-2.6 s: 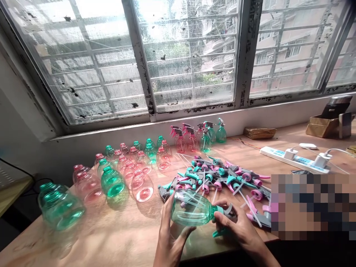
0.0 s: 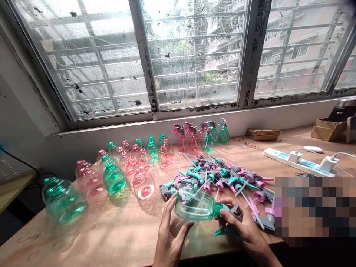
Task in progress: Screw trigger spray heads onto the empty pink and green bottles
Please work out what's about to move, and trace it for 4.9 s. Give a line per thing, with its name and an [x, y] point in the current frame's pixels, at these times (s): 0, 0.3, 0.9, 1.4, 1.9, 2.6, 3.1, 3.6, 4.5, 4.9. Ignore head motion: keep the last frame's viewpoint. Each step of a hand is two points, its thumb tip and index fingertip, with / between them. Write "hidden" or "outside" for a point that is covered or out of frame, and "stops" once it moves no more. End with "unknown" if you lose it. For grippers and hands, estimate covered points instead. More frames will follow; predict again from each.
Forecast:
right hand: [220, 209]/[218, 206] [218, 215]/[217, 209] [216, 217]/[215, 211] [215, 216]/[216, 211] [217, 214]/[216, 209] [218, 215]/[217, 209] [217, 213]/[217, 209] stops

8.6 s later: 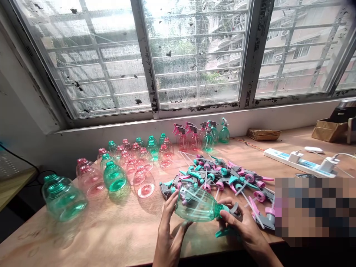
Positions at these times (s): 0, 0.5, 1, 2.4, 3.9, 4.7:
right hand: [220, 211]/[218, 207] [216, 217]/[215, 210] [217, 211]/[216, 207] [217, 212]/[216, 207] stops

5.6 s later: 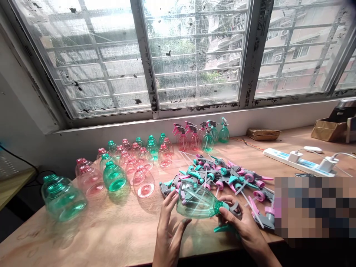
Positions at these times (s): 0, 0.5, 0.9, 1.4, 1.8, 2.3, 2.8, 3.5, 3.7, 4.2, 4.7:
left hand: [185, 215]/[179, 195] [185, 215]/[179, 196] [188, 218]/[179, 197] [183, 218]/[179, 199] [190, 222]/[179, 201] [190, 221]/[178, 196] [189, 220]/[179, 197] [187, 221]/[176, 198] [185, 218]/[178, 197] [185, 219]/[176, 199] [188, 222]/[177, 196]

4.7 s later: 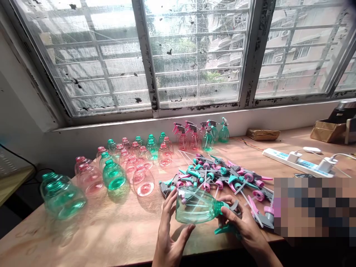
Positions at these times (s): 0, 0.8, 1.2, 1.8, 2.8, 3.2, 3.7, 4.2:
right hand: [221, 207]/[218, 205] [217, 211]/[215, 207] [218, 208]/[217, 205] [218, 210]/[216, 206] [216, 215]/[215, 208] [218, 212]/[216, 207] [218, 211]/[216, 206] [215, 214]/[215, 208]

